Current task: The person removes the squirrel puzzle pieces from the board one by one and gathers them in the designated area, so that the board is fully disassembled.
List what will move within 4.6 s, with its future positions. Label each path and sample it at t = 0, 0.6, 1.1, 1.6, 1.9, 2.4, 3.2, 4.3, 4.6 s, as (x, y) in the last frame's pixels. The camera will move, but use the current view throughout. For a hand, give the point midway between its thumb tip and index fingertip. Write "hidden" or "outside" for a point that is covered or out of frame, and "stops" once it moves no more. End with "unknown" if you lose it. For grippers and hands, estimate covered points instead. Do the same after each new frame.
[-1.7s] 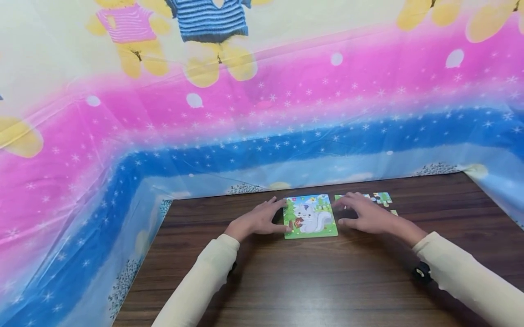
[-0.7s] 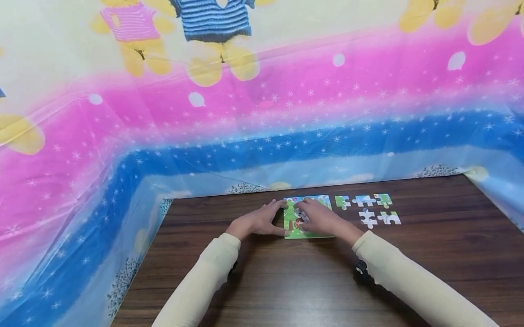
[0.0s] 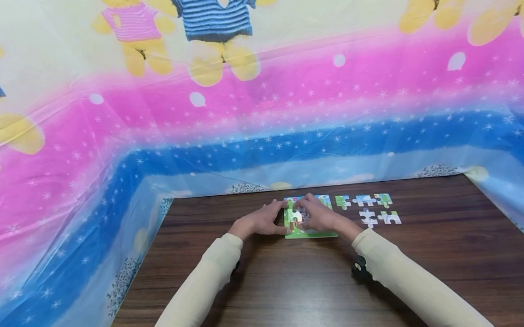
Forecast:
green and white puzzle edge piece with a brown patch: (295, 216) (295, 216) (294, 215) (295, 216) (294, 215) (300, 211) (344, 217) hidden hidden
right hand: (290, 214) (289, 215) (289, 211) (291, 213) (290, 214) (293, 210) (334, 214) (317, 219) (315, 221)

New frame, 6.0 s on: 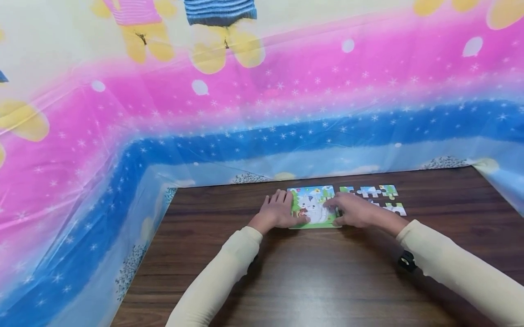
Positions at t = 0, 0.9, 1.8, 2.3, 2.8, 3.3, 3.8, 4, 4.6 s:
green puzzle corner piece with white squirrel tail: (333, 218) (336, 218) (400, 223) stops
right hand: (320, 212) (328, 210) (386, 218) (387, 220) (389, 221) (389, 220) (346, 211) (322, 213) (308, 212)

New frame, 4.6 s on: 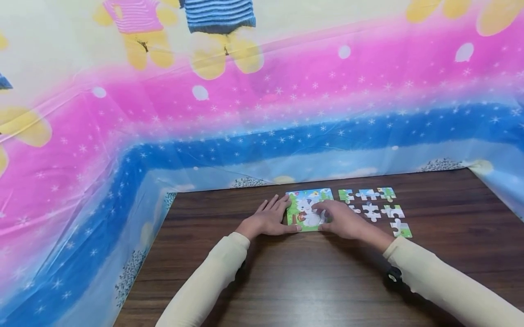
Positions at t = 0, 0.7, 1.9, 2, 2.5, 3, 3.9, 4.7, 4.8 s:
white puzzle edge piece with squirrel body: (314, 222) (314, 221) (312, 221) (313, 220) (321, 217) (326, 217) (375, 228) stops
right hand: (308, 215) (306, 217) (304, 217) (304, 217) (311, 215) (317, 213) (362, 222) (364, 225) (362, 220)

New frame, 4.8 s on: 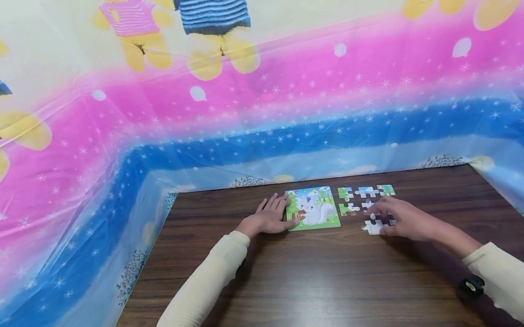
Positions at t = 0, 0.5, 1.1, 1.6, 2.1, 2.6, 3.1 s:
green puzzle corner piece with brown acorn: (296, 223) (296, 223) (296, 223) (297, 222) (298, 219) (303, 216) (337, 223)
right hand: (361, 218) (329, 208) (295, 214) (293, 214) (292, 215) (296, 211) (326, 217)

